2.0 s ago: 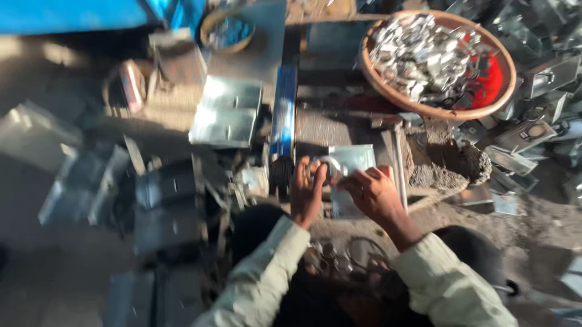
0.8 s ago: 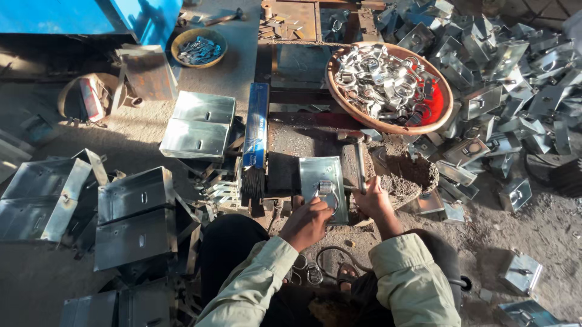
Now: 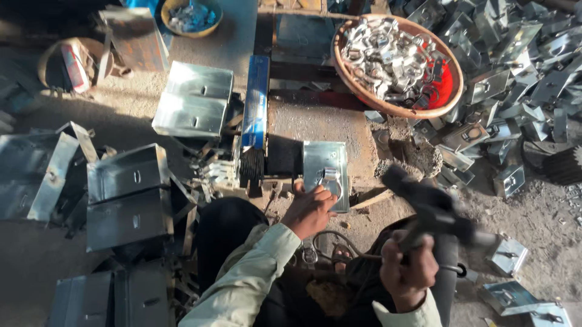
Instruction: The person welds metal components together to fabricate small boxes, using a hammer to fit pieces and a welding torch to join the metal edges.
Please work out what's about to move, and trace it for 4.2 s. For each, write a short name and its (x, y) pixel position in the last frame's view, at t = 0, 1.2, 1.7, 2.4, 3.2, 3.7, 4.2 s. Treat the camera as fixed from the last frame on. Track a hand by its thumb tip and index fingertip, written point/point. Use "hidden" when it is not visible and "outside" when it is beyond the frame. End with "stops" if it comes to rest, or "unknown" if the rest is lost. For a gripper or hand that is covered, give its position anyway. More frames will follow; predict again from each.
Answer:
small sheet-metal box: (326, 174) (302, 123) (304, 127) (314, 140) (315, 138) (320, 142) (322, 136)
hammer: (426, 216) (334, 167) (357, 145) (372, 150) stops
red and black welding electrode holder: hidden hidden hidden hidden (489, 212) (366, 174) (338, 164)
left hand: (335, 215)/(334, 202) (298, 98)/(295, 111) (307, 99)/(299, 108) (299, 163)/(294, 169) (309, 131)/(314, 121) (313, 132)/(315, 125) (309, 134)/(315, 128)
right hand: (392, 236)/(401, 221) (339, 199)/(343, 175) (354, 180)/(363, 154) (483, 230)/(479, 229) (499, 225)/(490, 214) (370, 178)/(366, 169) (326, 180)/(344, 164)

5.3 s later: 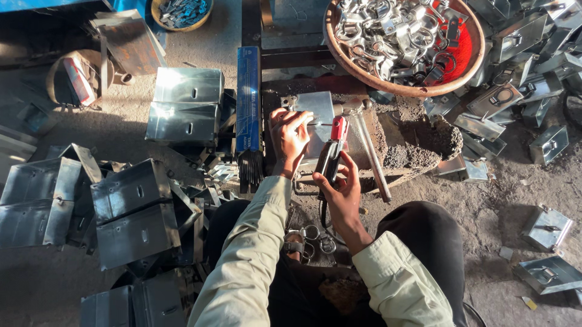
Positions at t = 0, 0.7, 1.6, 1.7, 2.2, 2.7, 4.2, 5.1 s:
small sheet-metal box: (315, 125) (315, 125) (315, 130) (314, 131) (314, 126) (313, 125) (316, 127) (287, 142)
left hand: (306, 116)/(311, 114) (306, 115)/(310, 113) (305, 123)/(311, 112) (304, 120)/(311, 113) (304, 119)/(308, 112) (305, 117)/(310, 114) (326, 148)/(289, 138) (252, 181)/(303, 173)
right hand: (315, 177)/(340, 152) (317, 175)/(340, 148) (317, 173)/(338, 148) (316, 173)/(338, 148) (319, 171)/(343, 147) (314, 173)/(336, 148) (477, 263)/(467, 266) (405, 261)/(407, 251)

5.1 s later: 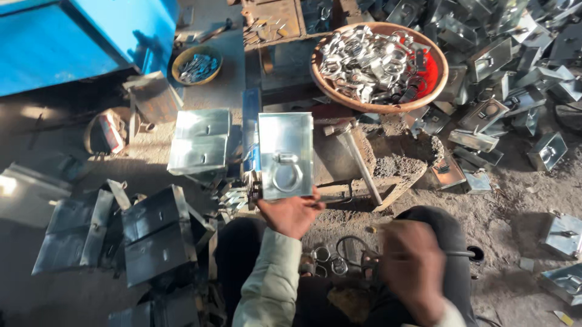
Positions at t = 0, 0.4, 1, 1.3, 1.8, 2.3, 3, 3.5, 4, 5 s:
small sheet-metal box: (286, 154) (304, 166) (315, 179) (322, 181) (327, 183) (328, 183) (326, 173) (317, 163) (315, 155) (315, 155)
metal ring latch handle: (286, 172) (306, 183) (320, 173) (326, 167) (333, 171) (334, 170) (329, 161) hidden hidden hidden
red and black welding electrode holder: hidden hidden hidden hidden hidden hidden hidden hidden (446, 162) (323, 172)
left hand: (259, 188)/(301, 179) (275, 199)/(312, 187) (295, 201)/(334, 203) (294, 201)/(336, 208) (296, 201)/(339, 210) (296, 202)/(340, 208) (296, 193)/(323, 196) (297, 188)/(285, 141) (262, 171)/(256, 156) (247, 168)/(243, 160)
right hand: (387, 238)/(387, 228) (301, 225)/(300, 200) (333, 165)/(340, 132) (332, 157)/(339, 134) (339, 160)/(346, 145) (339, 160)/(352, 147) (372, 165)/(387, 149) (467, 262)/(444, 269) (468, 178)/(451, 169) (307, 194)/(330, 175)

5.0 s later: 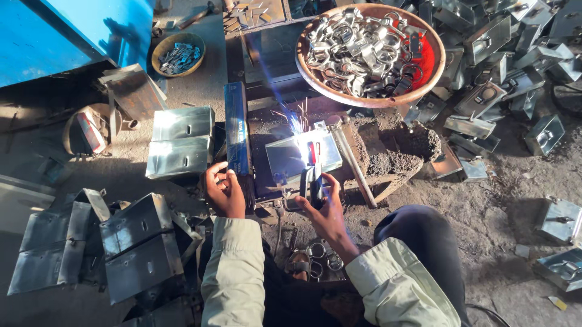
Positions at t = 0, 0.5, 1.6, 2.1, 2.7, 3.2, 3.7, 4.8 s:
red and black welding electrode holder: (314, 173) (315, 173) (332, 160) (302, 176) (306, 170) (306, 171) (298, 174) (309, 168)
left hand: (230, 171)/(224, 163) (231, 172)/(225, 164) (224, 171)/(217, 164) (221, 173)/(215, 167) (223, 173)/(215, 167) (221, 174)/(214, 168) (219, 174)/(212, 168) (249, 201)/(243, 197)
right hand: (296, 198)/(322, 174) (299, 196)/(325, 174) (316, 189)/(339, 166) (317, 201)/(307, 184) (321, 197)/(310, 177) (319, 197)/(310, 175) (314, 202)/(306, 182) (319, 196)/(312, 175)

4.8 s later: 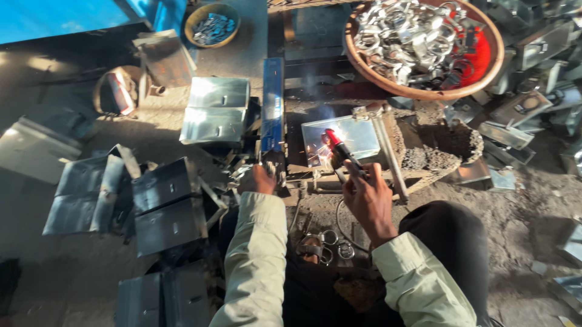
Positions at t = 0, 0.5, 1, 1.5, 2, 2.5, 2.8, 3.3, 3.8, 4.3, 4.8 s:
red and black welding electrode holder: (344, 153) (396, 133) (490, 159) (480, 174) (434, 161) (443, 175) (414, 190) (413, 187) (415, 189) (409, 188) (419, 186)
long welding rod: hidden hidden (288, 253) (282, 310) (378, 210) (338, 171) (342, 170) (331, 167) (335, 171) (328, 169) (327, 168)
left hand: (270, 181)/(265, 176) (268, 188)/(262, 177) (297, 297)/(289, 290) (271, 240)/(291, 239) (384, 198)/(395, 189) (331, 174)/(339, 162) (338, 173)/(340, 165) (330, 174)/(338, 164) (327, 178)/(337, 167) (325, 174)/(333, 165) (313, 173)/(325, 161)
right hand: (349, 183)/(346, 161) (403, 165)/(413, 147) (479, 178)/(480, 169) (462, 176)/(460, 166) (429, 181)/(440, 177) (422, 194)/(420, 181) (416, 216)/(394, 196) (406, 213)/(397, 197) (408, 214)/(400, 202) (400, 208)/(396, 198) (410, 207)/(404, 201)

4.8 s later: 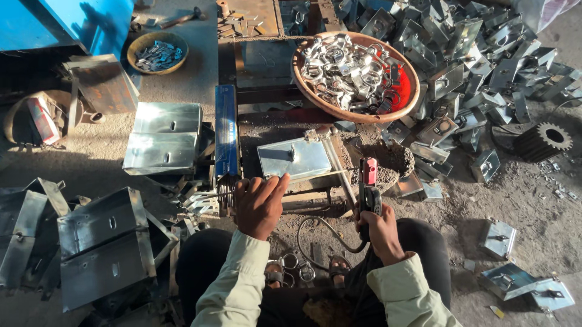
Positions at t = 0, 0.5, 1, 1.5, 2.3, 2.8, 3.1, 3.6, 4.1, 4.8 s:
red and black welding electrode holder: (368, 194) (368, 193) (356, 208) (360, 215) (439, 219) (503, 233) (355, 308) (315, 279) (312, 278) (303, 284)
long welding rod: (287, 183) (289, 178) (277, 174) (291, 173) (414, 166) (463, 175) (400, 186) (290, 203) (291, 207) (284, 207)
left hand: (275, 187)/(286, 174) (290, 186)/(289, 171) (269, 176)/(270, 166) (261, 176)/(266, 174) (226, 167)/(208, 154) (188, 174)/(172, 171) (176, 181)/(160, 177) (173, 185)/(157, 181) stops
right hand: (363, 215)/(357, 209) (359, 212)/(356, 203) (348, 223)/(346, 220) (341, 240)/(344, 227) (405, 237)/(456, 217) (467, 243)/(516, 236) (341, 322)/(364, 301) (309, 308)/(319, 279) (309, 305)/(316, 277) (304, 310)/(306, 283)

